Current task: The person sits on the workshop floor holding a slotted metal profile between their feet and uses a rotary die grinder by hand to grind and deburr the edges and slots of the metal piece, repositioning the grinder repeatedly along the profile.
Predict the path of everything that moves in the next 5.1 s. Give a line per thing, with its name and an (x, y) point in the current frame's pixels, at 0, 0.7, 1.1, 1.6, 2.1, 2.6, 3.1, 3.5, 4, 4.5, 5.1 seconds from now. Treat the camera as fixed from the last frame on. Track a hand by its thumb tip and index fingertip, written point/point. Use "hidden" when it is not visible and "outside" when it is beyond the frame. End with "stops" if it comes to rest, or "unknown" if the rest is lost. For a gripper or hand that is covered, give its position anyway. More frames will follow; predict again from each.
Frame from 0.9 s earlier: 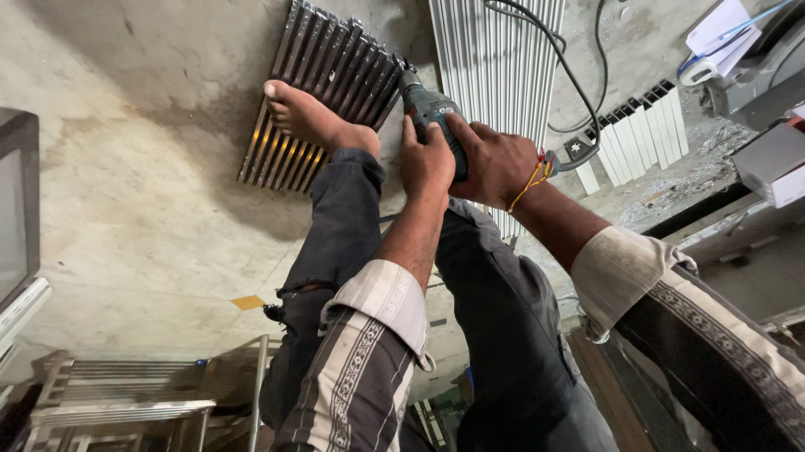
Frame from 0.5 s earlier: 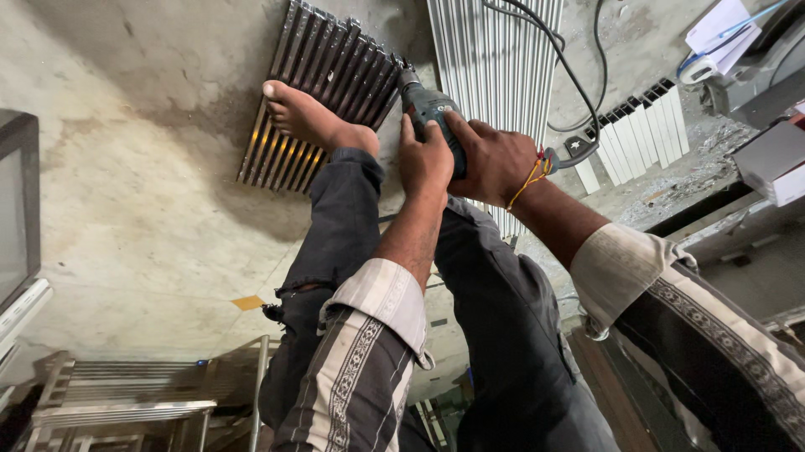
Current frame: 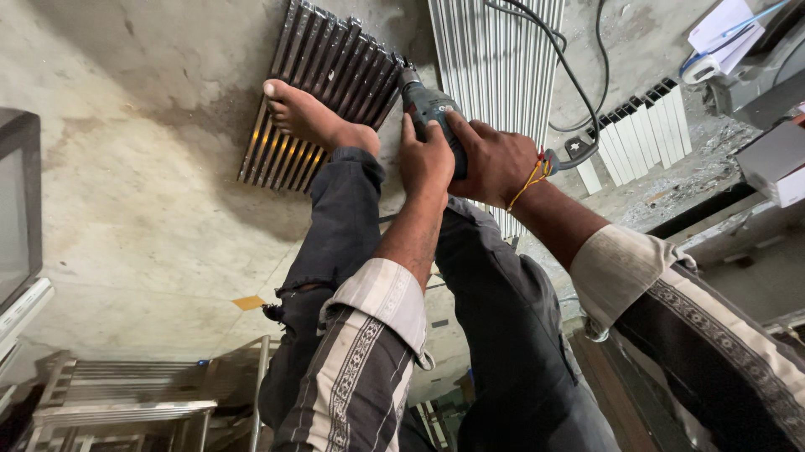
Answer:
dark teal corded power drill: (435, 118) (433, 118) (428, 116) (425, 116) (423, 119) (418, 128) (420, 125) (425, 125) stops
left hand: (431, 123)/(406, 117) (429, 124)/(406, 117) (423, 122)/(403, 117) (421, 117)/(404, 111) (420, 118)/(409, 116) (410, 133)/(392, 120) (413, 133)/(391, 124) stops
right hand: (444, 191)/(451, 109) (443, 188)/(448, 109) (441, 190)/(447, 110) (440, 187)/(444, 110) (432, 179)/(440, 116) (434, 198)/(429, 126) (433, 197)/(431, 122) (431, 198)/(433, 124) stops

